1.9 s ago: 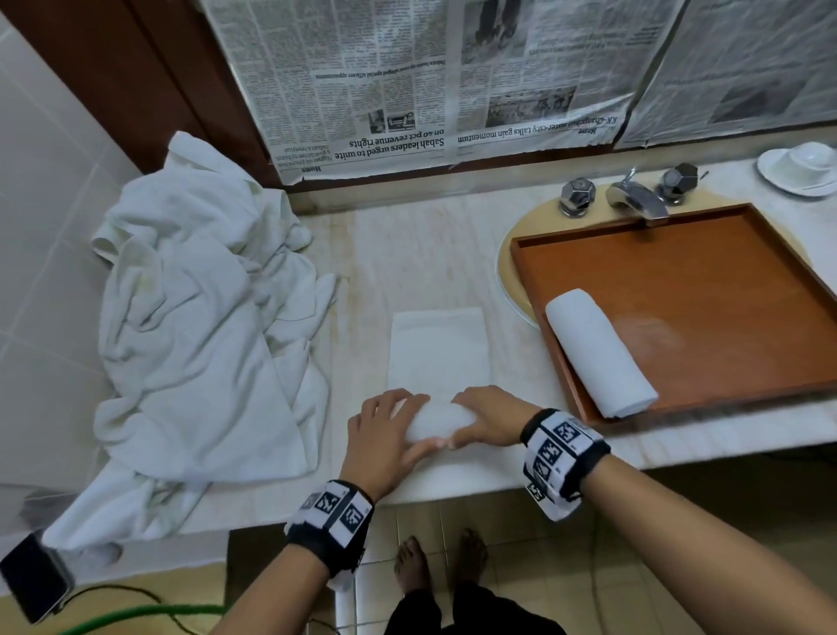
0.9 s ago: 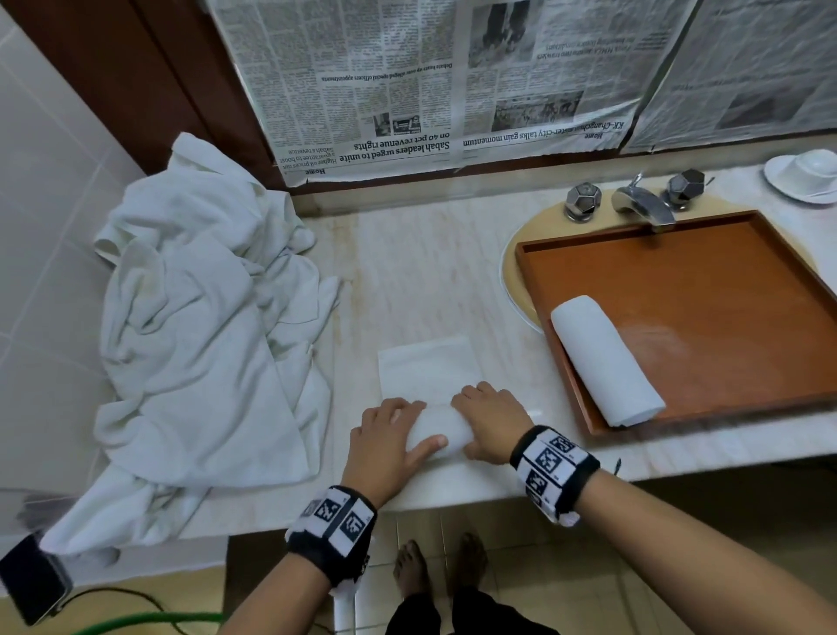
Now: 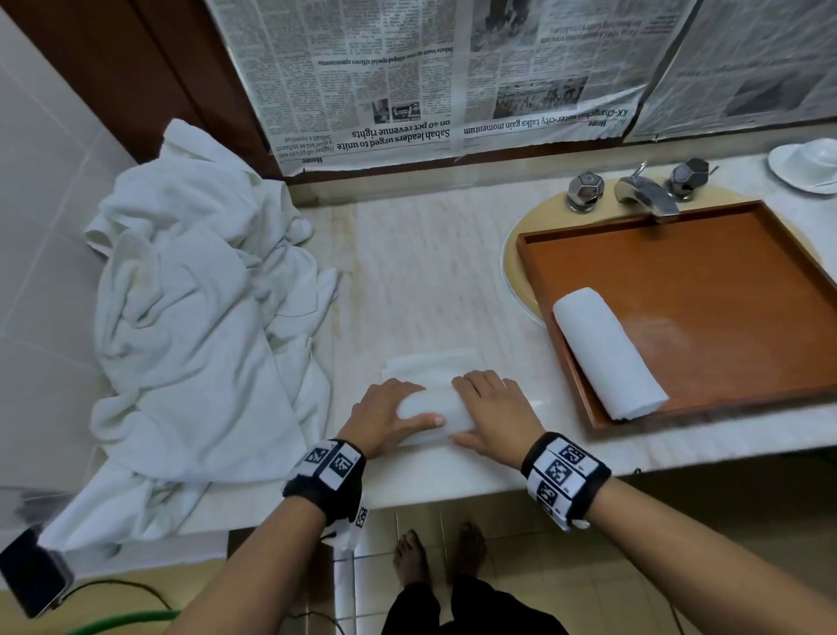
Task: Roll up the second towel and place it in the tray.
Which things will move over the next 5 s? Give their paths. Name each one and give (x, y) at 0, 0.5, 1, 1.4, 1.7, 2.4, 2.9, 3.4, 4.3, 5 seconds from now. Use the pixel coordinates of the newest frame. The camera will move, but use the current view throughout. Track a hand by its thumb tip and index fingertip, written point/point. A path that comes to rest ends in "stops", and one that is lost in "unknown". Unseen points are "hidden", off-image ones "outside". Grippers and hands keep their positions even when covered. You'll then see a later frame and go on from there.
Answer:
white hand towel roll: (435, 406) (434, 408) (433, 404) (426, 411) (434, 431) (540, 432) (668, 366) (639, 342) (632, 346) (642, 345)
left hand: (443, 416)/(427, 393) (438, 399)/(434, 388) (443, 422)/(428, 402) (423, 410)/(402, 379) (435, 430)/(420, 404) (537, 405)/(519, 379) (694, 313)/(665, 299) (634, 349)/(595, 297) (626, 356)/(601, 307) (633, 348)/(611, 306)
right hand: (452, 435)/(455, 385) (447, 435)/(451, 376) (448, 434)/(449, 375) (435, 440)/(449, 390) (442, 473)/(463, 435) (543, 479)/(561, 425) (700, 394)/(700, 347) (669, 344)/(663, 338) (672, 340)/(666, 317) (683, 336)/(675, 320)

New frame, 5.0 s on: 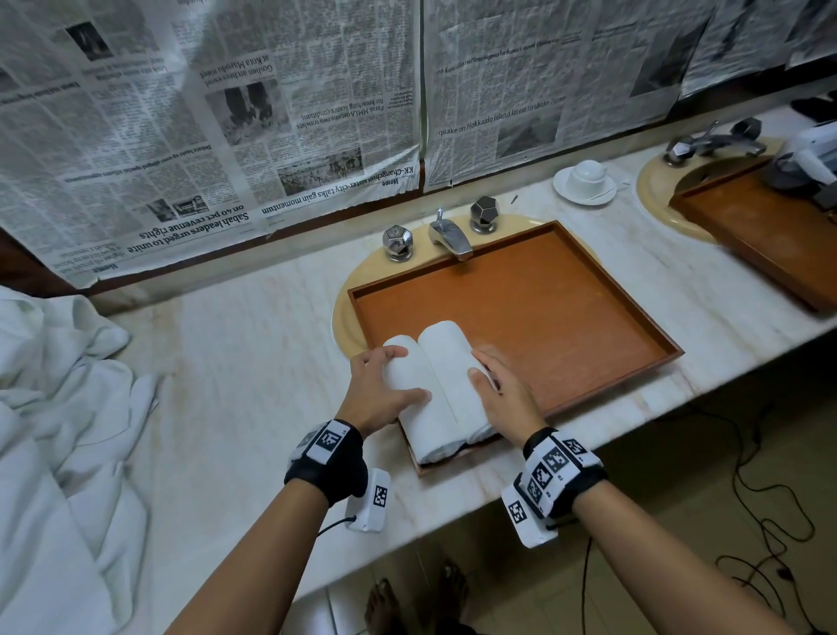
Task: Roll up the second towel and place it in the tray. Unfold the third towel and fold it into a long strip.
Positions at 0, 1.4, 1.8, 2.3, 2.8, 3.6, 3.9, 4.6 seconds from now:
white hand towel roll: (460, 380) (485, 373) stops
white towel with yellow stain: (39, 511) (39, 511) (39, 511) (136, 506) (89, 501) (168, 361) (287, 445) (294, 496)
left hand: (428, 394)/(408, 356) (1, 524)/outside outside outside outside outside (105, 451)/(111, 477) (158, 537)/(144, 561)
right hand: (474, 370)/(471, 353) (27, 522)/(73, 440) outside outside outside (191, 202)/(164, 205) (315, 383)/(306, 377) (279, 449)/(296, 447)

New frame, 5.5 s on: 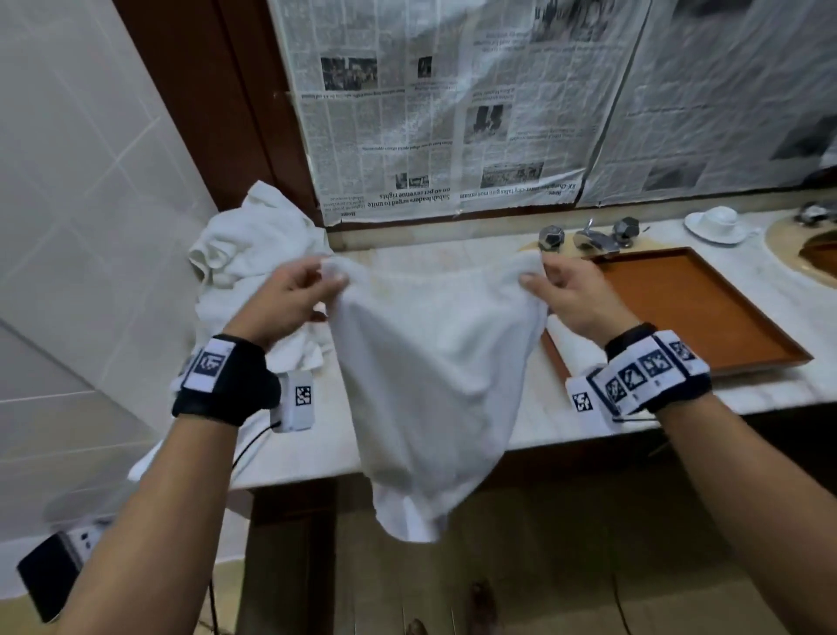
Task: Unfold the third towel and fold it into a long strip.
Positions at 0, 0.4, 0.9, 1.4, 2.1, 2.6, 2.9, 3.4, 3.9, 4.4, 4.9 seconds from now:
white towel with yellow stain: (432, 380) (432, 324) (440, 331) (446, 334) (434, 362) (438, 371) (438, 371) (438, 371) (453, 370) (449, 363) (412, 360)
left hand: (343, 276)/(349, 279) (281, 152)/(288, 166) (309, 192)/(305, 208) (351, 195)/(351, 202) (362, 259)/(360, 265) (396, 294)/(382, 284) (394, 288)/(378, 275) (462, 265)/(454, 263) (484, 263)/(478, 264) (471, 246)/(469, 252) (396, 242)/(397, 249)
right hand: (524, 273)/(518, 277) (576, 144)/(565, 144) (559, 175)/(561, 195) (509, 187)/(511, 194) (477, 247)/(478, 254) (454, 288)/(461, 274) (458, 286)/(467, 269) (491, 321)/(497, 310) (485, 309)/(491, 296) (489, 283)/(492, 292) (420, 263)/(425, 272)

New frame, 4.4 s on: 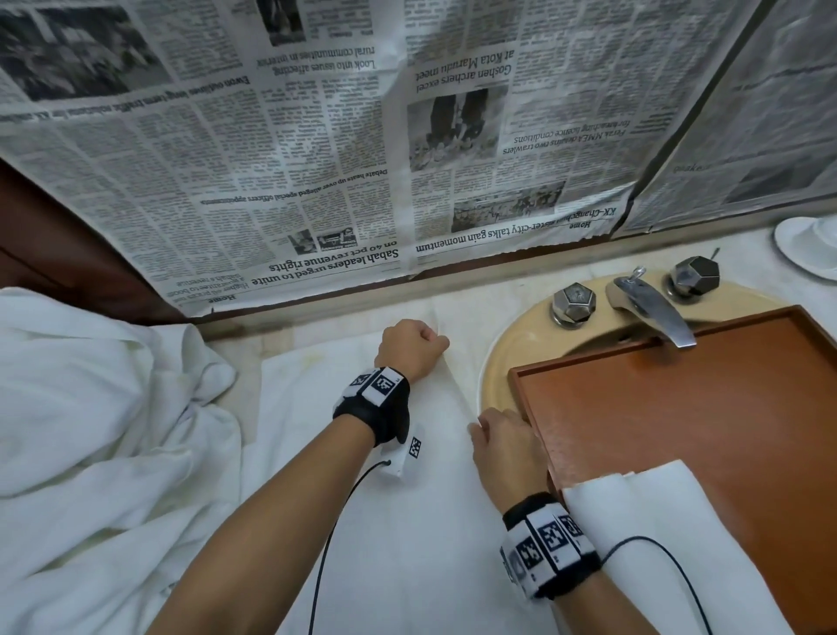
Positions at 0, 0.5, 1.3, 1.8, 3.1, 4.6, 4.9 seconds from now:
white towel with yellow stain: (418, 511) (353, 539) (352, 534) (418, 515) (379, 533) (375, 522) (375, 522)
left hand: (441, 341)/(439, 351) (305, 359)/(308, 372) (276, 397)/(265, 389) (326, 360)/(334, 351) (307, 443)/(305, 445) (351, 408)/(346, 375) (338, 389)/(317, 359)
right hand: (475, 419)/(481, 428) (338, 447)/(350, 460) (342, 482)/(341, 445) (423, 445)/(425, 409) (322, 629)/(308, 583) (374, 398)/(374, 364) (383, 405)/(389, 366)

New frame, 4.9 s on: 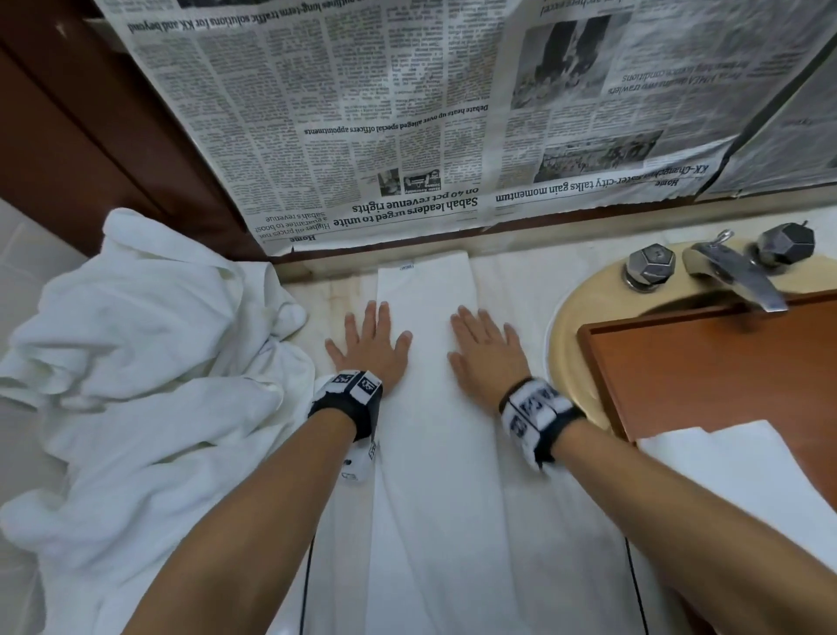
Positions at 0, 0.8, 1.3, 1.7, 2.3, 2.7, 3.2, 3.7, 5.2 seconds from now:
white towel with yellow stain: (441, 452) (467, 471) (459, 498) (466, 521) (453, 542) (455, 545) (454, 548) (446, 475) (455, 499)
left hand: (406, 335)/(384, 307) (419, 361)/(400, 327) (431, 449)/(406, 434) (393, 461)/(400, 442) (401, 534)/(394, 510) (405, 587)/(382, 531) (432, 591)/(422, 527) (422, 460)/(406, 413) (437, 591)/(431, 571)
right hand: (452, 351)/(457, 317) (474, 370)/(462, 331) (470, 517)/(482, 499) outside/(485, 616) outside outside (465, 604)/(475, 528) (453, 470)/(462, 419) outside

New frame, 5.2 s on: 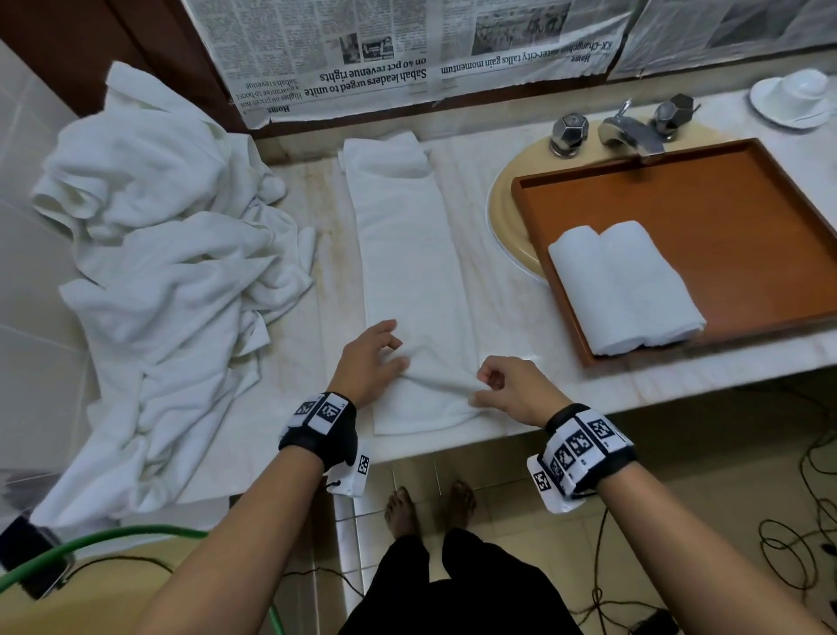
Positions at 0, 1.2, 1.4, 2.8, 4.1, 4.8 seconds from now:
left hand: (402, 360)/(398, 350) (366, 396)/(390, 405) (381, 405)/(396, 410) (399, 387)/(390, 351) (422, 446)/(427, 433) (417, 411)/(422, 403)
right hand: (471, 401)/(484, 389) (492, 420)/(485, 406) (482, 427)/(472, 417) (444, 379)/(450, 340) (480, 438)/(478, 428) (477, 439)/(481, 417)

